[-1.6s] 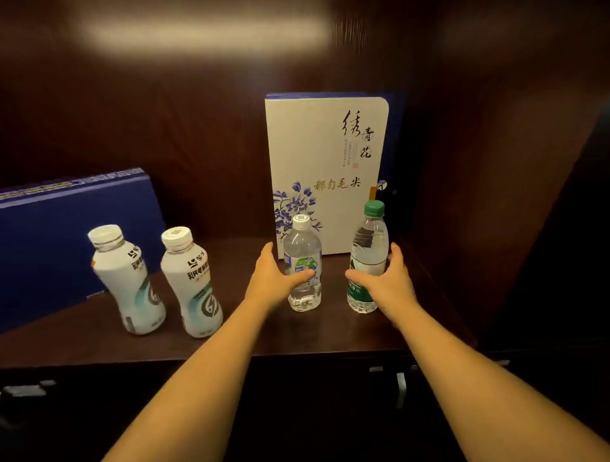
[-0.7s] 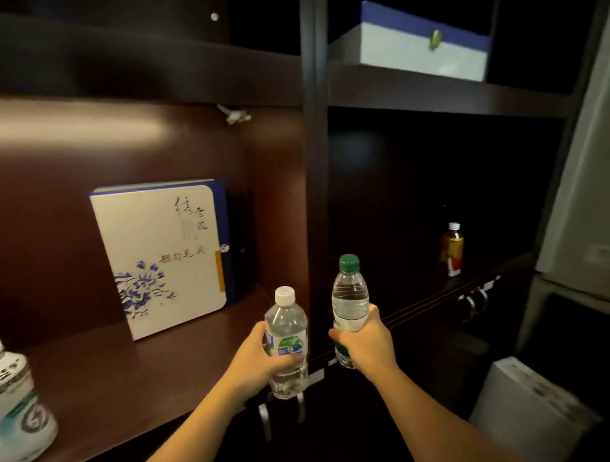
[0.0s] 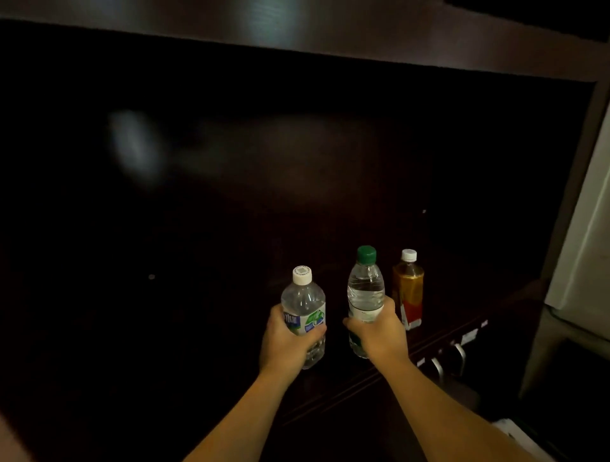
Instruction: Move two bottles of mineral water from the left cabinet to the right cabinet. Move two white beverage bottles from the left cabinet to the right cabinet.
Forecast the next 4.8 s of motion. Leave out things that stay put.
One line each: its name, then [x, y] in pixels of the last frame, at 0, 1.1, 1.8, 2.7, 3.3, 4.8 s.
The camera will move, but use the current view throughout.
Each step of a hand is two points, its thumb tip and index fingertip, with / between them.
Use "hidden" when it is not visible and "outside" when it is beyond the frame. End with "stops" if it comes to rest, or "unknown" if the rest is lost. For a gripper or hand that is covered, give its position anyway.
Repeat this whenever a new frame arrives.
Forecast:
clear water bottle with white cap: [304, 316] [325, 311] stops
white beverage bottle with teal label: outside outside outside outside outside [208, 336]
white beverage bottle with teal label: outside outside outside outside outside [265, 322]
left hand: [326, 328]/[296, 305] [169, 431]/[148, 355] unknown
right hand: [345, 320]/[371, 299] [231, 362]/[282, 322] unknown

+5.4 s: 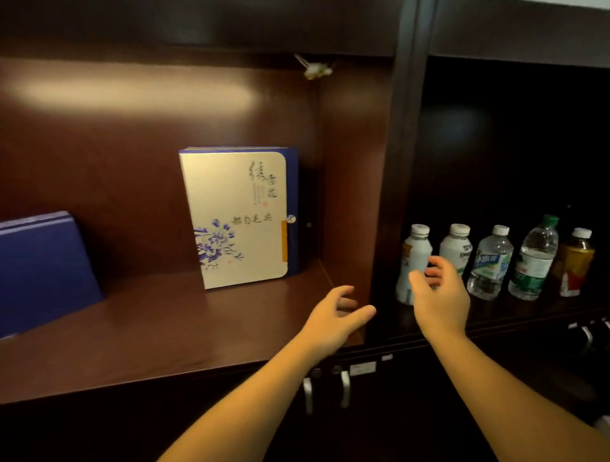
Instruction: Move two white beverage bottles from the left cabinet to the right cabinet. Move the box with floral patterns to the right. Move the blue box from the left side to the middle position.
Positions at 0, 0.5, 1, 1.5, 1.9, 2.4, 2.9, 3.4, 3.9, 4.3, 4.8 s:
white box with blue floral pattern: [241, 216] [241, 216] [246, 211] [245, 213] [241, 231] [241, 248] [240, 246] [259, 251] stops
blue rectangular gift box: [40, 273] [40, 273] [40, 273] [40, 273] [40, 273] [40, 273] [40, 273] [40, 273] [40, 273] [32, 296] [56, 301]
left hand: [372, 309]/[354, 287] [207, 276]/[185, 266] [227, 274]/[208, 261] [223, 280]/[211, 265] [214, 307]/[203, 289] [203, 336]/[188, 312] [202, 335]/[185, 316] [135, 347]/[107, 319] outside outside outside
right hand: [414, 270]/[427, 257] [284, 268]/[299, 252] [285, 269]/[298, 249] [286, 276]/[286, 261] [289, 301]/[291, 285] [290, 327]/[293, 302] [290, 327]/[293, 302] [292, 362]/[307, 329] [3, 363]/[26, 336] [56, 259]/[98, 259] [84, 255]/[114, 260]

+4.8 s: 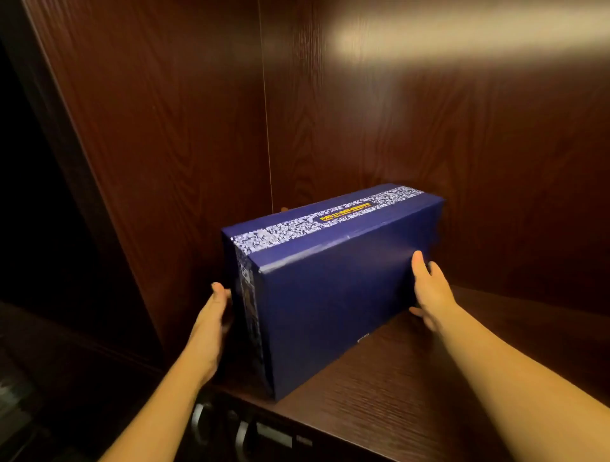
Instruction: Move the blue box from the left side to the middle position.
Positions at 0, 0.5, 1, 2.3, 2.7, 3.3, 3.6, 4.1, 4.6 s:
blue rectangular gift box: [338, 281] [387, 317] [410, 313] [351, 306] [370, 314] [461, 344] [483, 352] [504, 366] outside
left hand: [222, 285]/[246, 291] [362, 397]/[352, 348] [318, 276]/[309, 278] [277, 352]/[252, 313] [299, 360]/[272, 321] [359, 374]/[326, 329] [363, 376]/[329, 331] [362, 375]/[326, 335] outside
right hand: [419, 252]/[428, 260] [442, 444]/[447, 340] [565, 367]/[512, 349] [516, 388]/[482, 347] [524, 396]/[531, 362] outside outside outside outside

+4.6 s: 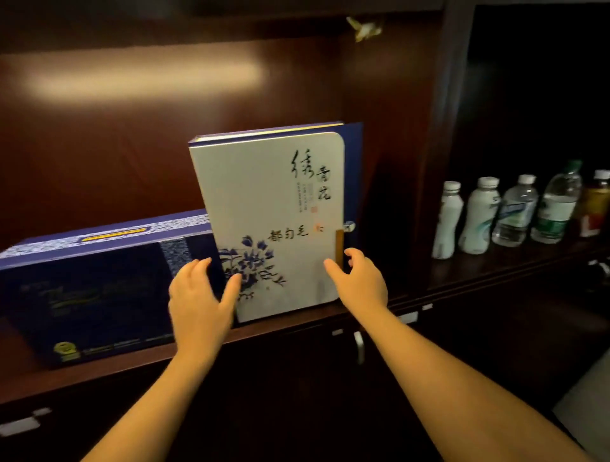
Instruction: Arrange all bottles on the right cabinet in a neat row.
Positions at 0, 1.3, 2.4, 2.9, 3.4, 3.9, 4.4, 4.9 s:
white beverage bottle with teal label: [448, 221] [443, 220] [431, 223] [440, 222] stops
left hand: [234, 277]/[205, 263] [467, 233]/[424, 226] [452, 247]/[429, 236] [459, 247]/[429, 235] [537, 230]/[489, 217] [537, 231]/[492, 222] [534, 234]/[501, 217] [533, 234]/[500, 217]
right hand: [327, 258]/[346, 248] [480, 238]/[486, 221] [469, 238]/[478, 226] [488, 238]/[496, 224] [555, 223]/[575, 214] [541, 224]/[559, 214] [537, 225]/[557, 213] [542, 229]/[551, 212]

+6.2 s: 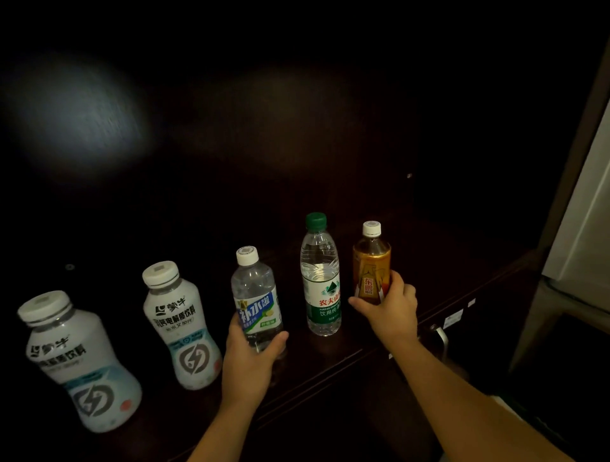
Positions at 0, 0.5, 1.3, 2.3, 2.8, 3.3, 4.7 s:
clear water bottle with white cap: [256, 303] [257, 300] [261, 299] [235, 307] stops
clear water bottle with green cap: [321, 276] [321, 276] [321, 276] [321, 276] [321, 276] [322, 276] [273, 285]
white beverage bottle with teal label: [80, 364] [80, 364] [78, 359] [128, 344] stops
left hand: [285, 335]/[252, 308] [285, 334]/[249, 307] [117, 397]/[36, 390] [161, 382]/[130, 369] stops
right hand: [349, 300]/[389, 271] [358, 303]/[385, 274] [235, 349]/[272, 311] [217, 358]/[241, 319] [213, 365]/[240, 314] [311, 320]/[348, 293] [359, 300]/[385, 278]

